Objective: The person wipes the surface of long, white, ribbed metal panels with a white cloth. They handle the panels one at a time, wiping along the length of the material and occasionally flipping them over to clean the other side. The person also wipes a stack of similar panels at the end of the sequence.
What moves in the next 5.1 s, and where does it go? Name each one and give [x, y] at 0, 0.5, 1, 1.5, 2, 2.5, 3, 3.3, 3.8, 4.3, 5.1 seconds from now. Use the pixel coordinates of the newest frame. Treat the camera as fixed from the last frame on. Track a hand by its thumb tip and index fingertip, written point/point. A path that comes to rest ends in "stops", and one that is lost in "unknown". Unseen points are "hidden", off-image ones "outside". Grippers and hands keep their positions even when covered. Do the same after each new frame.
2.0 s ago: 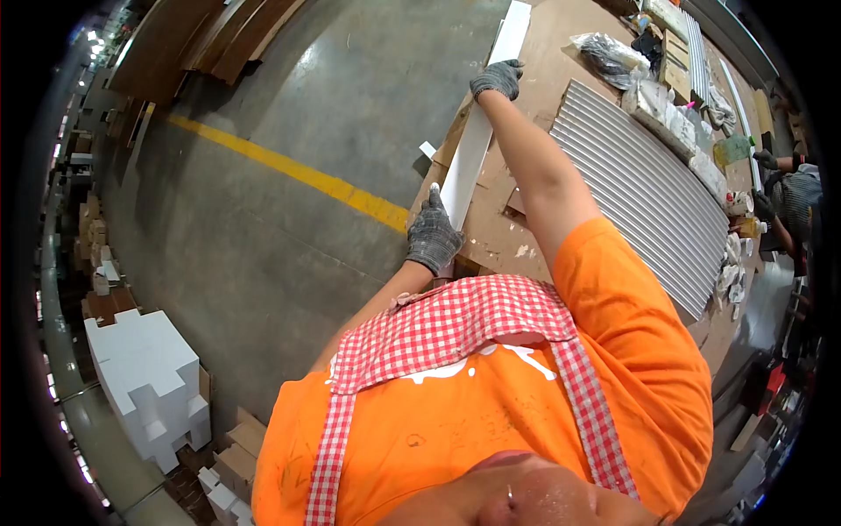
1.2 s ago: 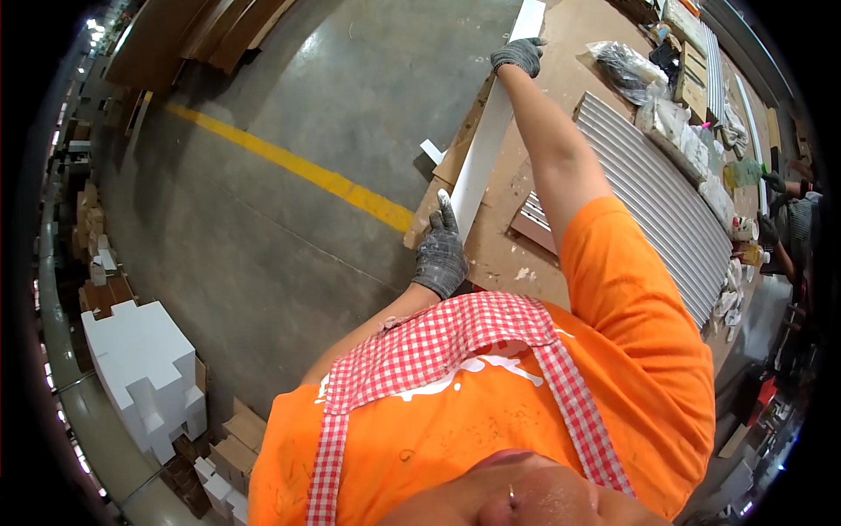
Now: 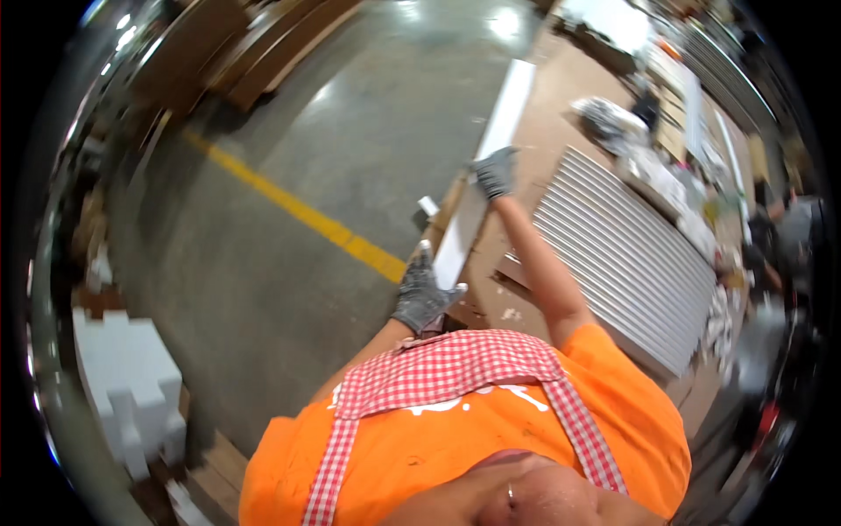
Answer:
long white panel strip: [484, 171] [498, 166] [585, 297] [549, 390] [601, 404] [624, 386] [617, 374] [611, 367] [620, 378] stops
small metal scraper blade: hidden hidden [685, 402] [685, 402] [685, 402] [685, 402] [685, 402] [688, 393] [687, 395] [684, 386] [624, 378]
left hand: [463, 288]/[422, 244] [462, 290]/[427, 235] [463, 254]/[453, 214] [498, 242]/[499, 225] [545, 289]/[544, 288] [554, 311]/[555, 307] [547, 308]/[549, 306] [536, 300]/[536, 298] [553, 311]/[554, 307] [548, 312]/[548, 304] [545, 321]/[548, 313]
right hand: [469, 163]/[518, 152] [492, 167]/[531, 160] [566, 338]/[595, 318] [530, 428]/[563, 400] [601, 433]/[617, 406] [629, 400]/[637, 381] [680, 390]/[685, 392] [680, 385]/[681, 389] [679, 387]/[678, 392] [678, 372]/[678, 384] [607, 362]/[608, 360]

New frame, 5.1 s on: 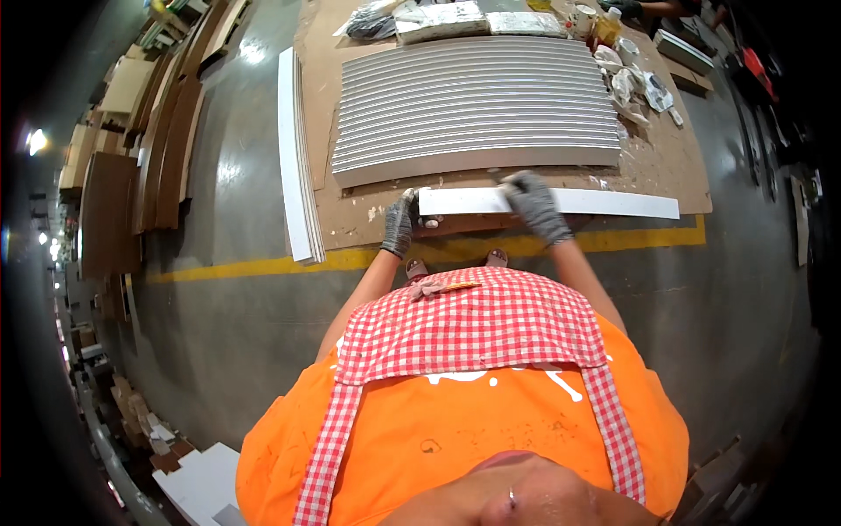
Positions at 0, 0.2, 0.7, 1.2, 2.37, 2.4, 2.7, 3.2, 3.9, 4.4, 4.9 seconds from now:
long white panel strip: [555, 201] [560, 206] [555, 203] [556, 202] [560, 202] [559, 203] [555, 199] [557, 200] [555, 202] [561, 202] [562, 184]
small metal scraper blade: [499, 181] [432, 196] [657, 219] [561, 197] [503, 196] [481, 196] [432, 198] [470, 191] [607, 190] [681, 202] [696, 186]
left hand: [421, 199]/[425, 192] [422, 192]/[430, 194] [425, 201]/[427, 194] [418, 196]/[423, 192] [406, 185]/[430, 191] [409, 184]/[433, 190] [437, 210]/[430, 197] [429, 204]/[428, 193] [413, 193]/[414, 196] [416, 189]/[429, 195] [400, 181]/[409, 178]
right hand: [503, 188]/[506, 186] [436, 208]/[441, 205] [655, 217]/[652, 229] [556, 206]/[558, 205] [524, 201]/[524, 196] [495, 203]/[498, 197] [445, 206]/[448, 203] [470, 194]/[476, 192] [612, 198]/[616, 199] [677, 206]/[675, 210] [694, 182]/[682, 190]

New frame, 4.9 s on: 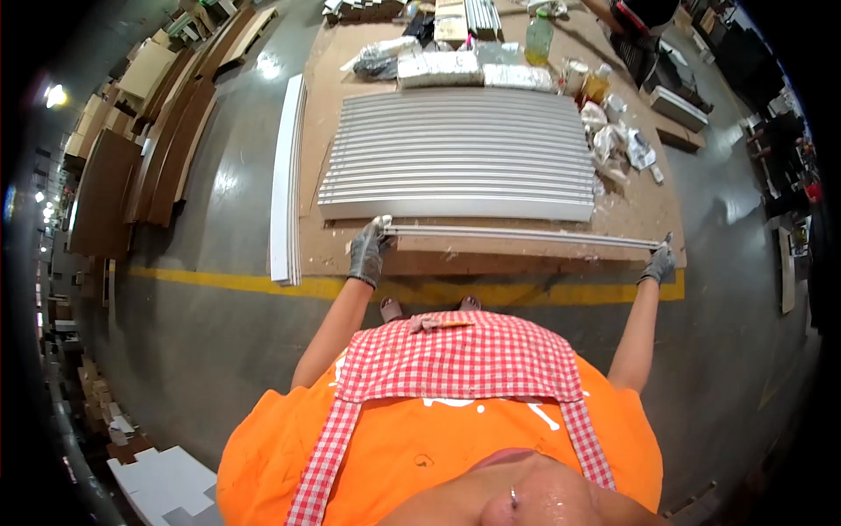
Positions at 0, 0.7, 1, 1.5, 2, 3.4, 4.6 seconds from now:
long white panel strip: [532, 235] [518, 245] [518, 244] [520, 245] [524, 246] [463, 218] [464, 211]
small metal scraper blade: [668, 239] [437, 237] [404, 247] [642, 252] [673, 259] [596, 210] [592, 197]
left hand: [378, 220]/[386, 218] [380, 238]/[385, 222] [377, 239]/[384, 224] [372, 239]/[382, 225] [371, 236]/[380, 223] [329, 223]/[328, 222] [311, 211]/[299, 198]
right hand: [669, 236]/[657, 244] [440, 242]/[442, 237] [415, 254]/[419, 249] [642, 255]/[643, 263] [673, 261]/[672, 266] [590, 209]/[593, 213] [592, 200]/[590, 203]

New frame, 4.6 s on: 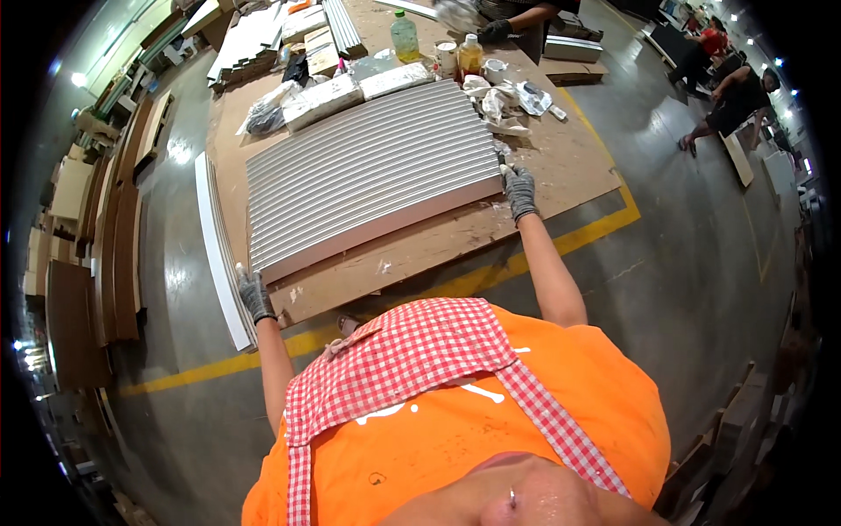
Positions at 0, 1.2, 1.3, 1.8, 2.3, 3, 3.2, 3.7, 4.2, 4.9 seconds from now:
long white panel strip: [214, 252] [207, 222] [209, 202] [447, 203] [465, 237] [453, 242] [456, 241] [454, 243] [458, 243] [464, 242]
small metal scraper blade: [502, 162] [506, 251] [514, 258] [524, 259] [508, 252] [337, 285] [337, 285] [516, 217] [487, 229] [596, 189]
left hand: [254, 273]/[240, 265] [235, 304]/[217, 306] [239, 291]/[218, 290] [369, 293]/[353, 265] [391, 290]/[383, 261] [351, 297]/[333, 276] [352, 298]/[335, 277] [357, 304]/[336, 281] [350, 300]/[334, 281] [349, 299]/[333, 280]
right hand: [503, 165]/[503, 169] [507, 256]/[506, 257] [514, 266]/[513, 267] [524, 265]/[523, 264] [508, 255]/[508, 258] [341, 296]/[348, 289] [342, 297]/[348, 291] [518, 221]/[522, 227] [486, 234]/[489, 233] [595, 191]/[597, 195]

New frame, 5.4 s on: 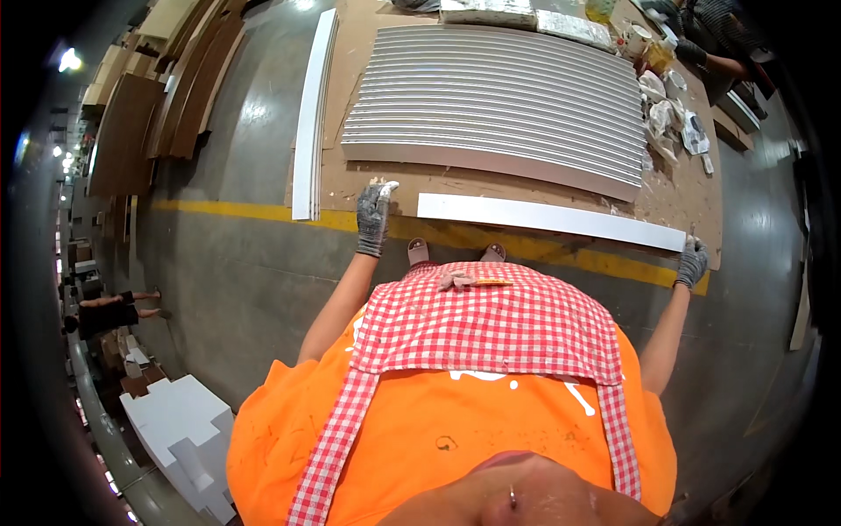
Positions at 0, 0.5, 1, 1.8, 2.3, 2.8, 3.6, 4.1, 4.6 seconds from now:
small metal scraper blade: [692, 235] [480, 204] [434, 201] [431, 201] [694, 262] [692, 228] [697, 235] [690, 235] [432, 192]
left hand: [393, 196]/[394, 186] [398, 207]/[399, 199] [386, 228]/[388, 220] [380, 227]/[385, 220] [412, 202]/[408, 193] [421, 202]/[413, 197] [425, 199]/[411, 177] [421, 215]/[410, 190] [433, 214]/[418, 171]
right hand: [691, 236]/[694, 241] [488, 214]/[493, 210] [446, 211]/[451, 206] [437, 210]/[443, 208] [693, 264]/[688, 271] [691, 231]/[690, 235] [699, 233]/[685, 241] [688, 237]/[688, 242] [443, 199]/[449, 195]

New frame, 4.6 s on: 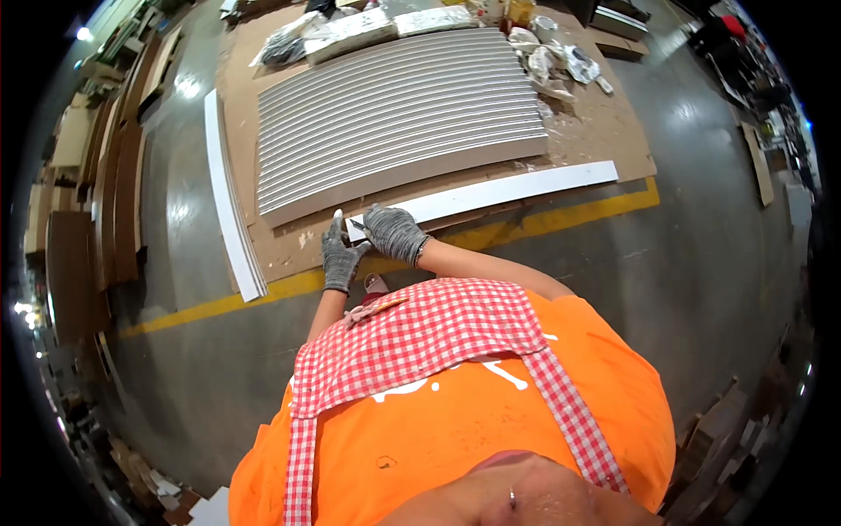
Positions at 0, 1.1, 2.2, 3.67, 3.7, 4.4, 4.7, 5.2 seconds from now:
long white panel strip: [486, 193] [475, 197] [492, 193] [412, 180] stops
long white panel strip: [221, 197] [221, 197] [221, 197] [221, 191] [219, 191] [211, 190] [214, 132] [403, 96]
small metal scraper blade: [357, 225] [599, 168] [617, 160] [554, 149] [550, 148] [547, 210] [563, 252] [553, 283]
left hand: [367, 245]/[338, 212] [362, 245]/[343, 217] [355, 231]/[350, 233] [252, 236]/[225, 240] [252, 238]/[224, 243] [239, 241]/[221, 249] [236, 207]/[213, 210] [378, 156]/[354, 139]
right hand: [370, 228]/[374, 221] [601, 168]/[602, 171] [616, 163]/[620, 168] [551, 151]/[552, 157] [549, 154]/[550, 159] [546, 213]/[545, 214] [562, 252]/[562, 254] [550, 286]/[552, 286]

